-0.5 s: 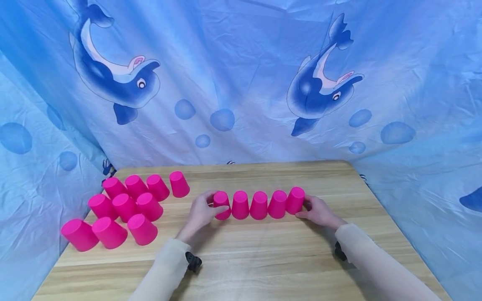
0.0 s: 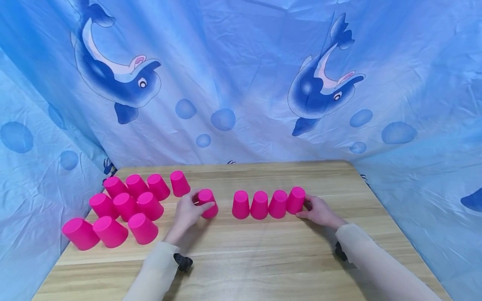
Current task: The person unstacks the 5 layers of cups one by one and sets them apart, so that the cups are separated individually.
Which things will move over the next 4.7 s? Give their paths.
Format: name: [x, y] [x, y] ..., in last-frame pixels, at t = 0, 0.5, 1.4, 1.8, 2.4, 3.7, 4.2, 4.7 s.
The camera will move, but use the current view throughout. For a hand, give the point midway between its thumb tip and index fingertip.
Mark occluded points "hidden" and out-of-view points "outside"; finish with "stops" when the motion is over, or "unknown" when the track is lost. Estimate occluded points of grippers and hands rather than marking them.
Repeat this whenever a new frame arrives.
pink plastic cup: [208, 203] [188, 199] [175, 201] stops
pink plastic cup: [240, 205] [240, 205] [240, 205] [240, 205] [240, 205] [241, 205] [225, 209] [202, 218]
left hand: [204, 198] [181, 194] [168, 195] [166, 196] [176, 181] [238, 201] [220, 206] [195, 215]

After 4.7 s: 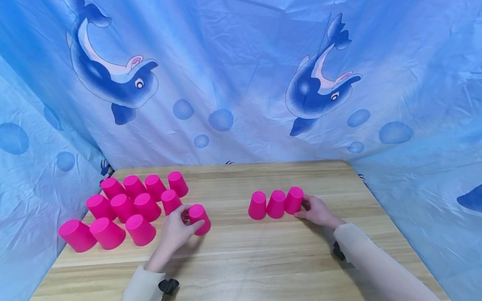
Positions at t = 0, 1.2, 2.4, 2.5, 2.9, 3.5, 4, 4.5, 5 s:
pink plastic cup: [200, 219] [168, 231] stops
pink plastic cup: [258, 206] [258, 206] [258, 206] [258, 206] [257, 205] [246, 200] [214, 186] [202, 185] [200, 185]
left hand: [193, 216] [159, 228] [236, 209] [241, 209] [258, 204] [243, 195] [209, 181] [196, 180] [193, 180]

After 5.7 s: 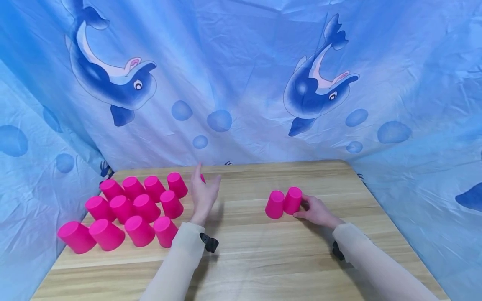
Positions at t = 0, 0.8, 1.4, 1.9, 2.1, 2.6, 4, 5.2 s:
pink plastic cup: [275, 205] [275, 205] [275, 204] [258, 200] [245, 197] [219, 200] [196, 202] [195, 202]
pink plastic cup: [293, 201] [293, 201] [293, 201] [293, 201] [293, 201] [293, 201] [292, 200] [272, 206]
left hand: [206, 170] [269, 201] [273, 203] [255, 199] [241, 196] [213, 199] [190, 202] [188, 203]
right hand: [290, 207] [290, 207] [290, 207] [289, 207] [289, 207] [289, 207] [289, 207] [268, 214]

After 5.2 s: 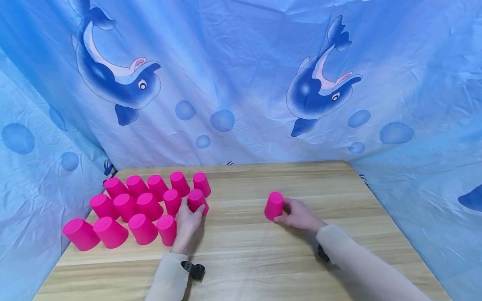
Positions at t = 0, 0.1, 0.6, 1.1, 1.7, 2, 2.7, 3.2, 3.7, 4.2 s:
pink plastic cup: [274, 206] [267, 208] [242, 216] [223, 222] [211, 228] [208, 229] [207, 231] [204, 232] stops
right hand: [270, 214] [263, 216] [238, 223] [218, 229] [206, 235] [202, 238] [202, 239] [199, 240] stops

